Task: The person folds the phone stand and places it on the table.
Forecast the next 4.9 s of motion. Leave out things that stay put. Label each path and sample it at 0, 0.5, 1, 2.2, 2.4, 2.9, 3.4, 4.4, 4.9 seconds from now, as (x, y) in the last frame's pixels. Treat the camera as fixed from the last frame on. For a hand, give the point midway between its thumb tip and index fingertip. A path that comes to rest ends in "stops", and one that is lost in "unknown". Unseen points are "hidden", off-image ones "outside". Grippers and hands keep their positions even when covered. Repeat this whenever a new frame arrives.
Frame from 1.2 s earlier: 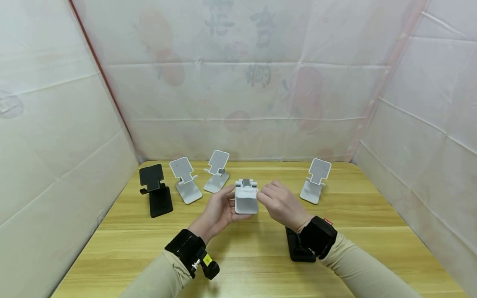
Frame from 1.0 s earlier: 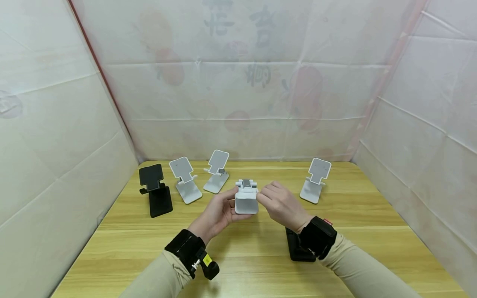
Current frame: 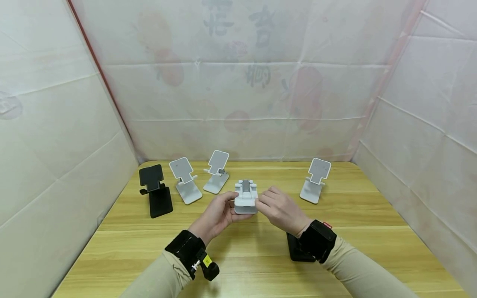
white phone stand: (246, 197) (245, 197) (246, 197) (247, 197) (248, 198) (252, 210) (255, 228) (255, 233) (255, 233)
left hand: (238, 195) (238, 196) (238, 195) (240, 197) (240, 199) (247, 211) (246, 235) (238, 234) (219, 213)
right hand: (257, 205) (255, 206) (254, 211) (253, 209) (254, 211) (259, 216) (260, 232) (267, 225) (303, 188)

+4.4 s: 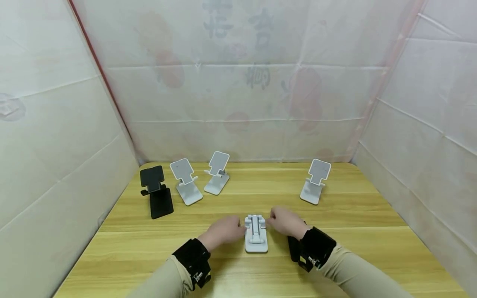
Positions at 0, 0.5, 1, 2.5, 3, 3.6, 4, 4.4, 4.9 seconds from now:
white phone stand: (316, 181) (316, 181) (316, 181) (318, 185) (318, 188) (299, 181) (280, 177) (267, 179) (258, 181)
left hand: (238, 234) (219, 214) (206, 213) (208, 232) (208, 232) (208, 233) (214, 218) (233, 200) (249, 199)
right hand: (267, 226) (303, 189) (324, 179) (324, 182) (324, 181) (304, 174) (285, 171) (271, 171) (262, 175)

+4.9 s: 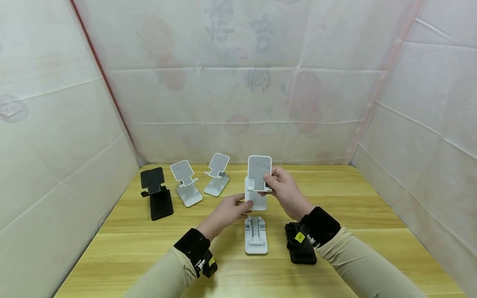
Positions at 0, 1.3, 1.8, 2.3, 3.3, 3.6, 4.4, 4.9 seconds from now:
white phone stand: (258, 182) (254, 187) (255, 189) (256, 192) (252, 193) (252, 195) (246, 193) (246, 191)
left hand: (249, 200) (245, 206) (247, 207) (249, 210) (244, 209) (243, 210) (241, 202) (235, 194)
right hand: (262, 177) (262, 185) (262, 184) (262, 182) (261, 178) (261, 179) (255, 195) (256, 194)

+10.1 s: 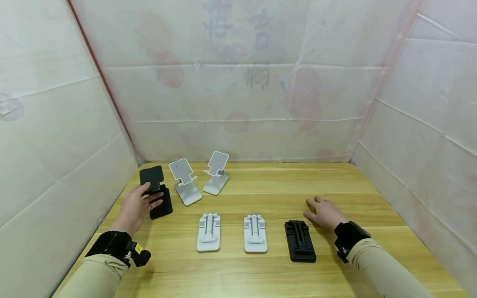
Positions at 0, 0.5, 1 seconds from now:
black phone stand: (156, 192) (154, 192) (154, 177)
left hand: (144, 182) (136, 183) (136, 168)

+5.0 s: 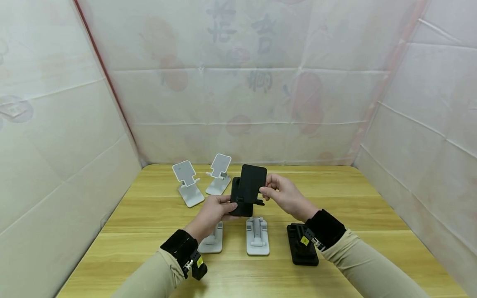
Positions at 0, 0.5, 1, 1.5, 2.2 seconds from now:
black phone stand: (248, 190) (249, 192) (252, 197) stops
left hand: (234, 202) (237, 205) (241, 209) stops

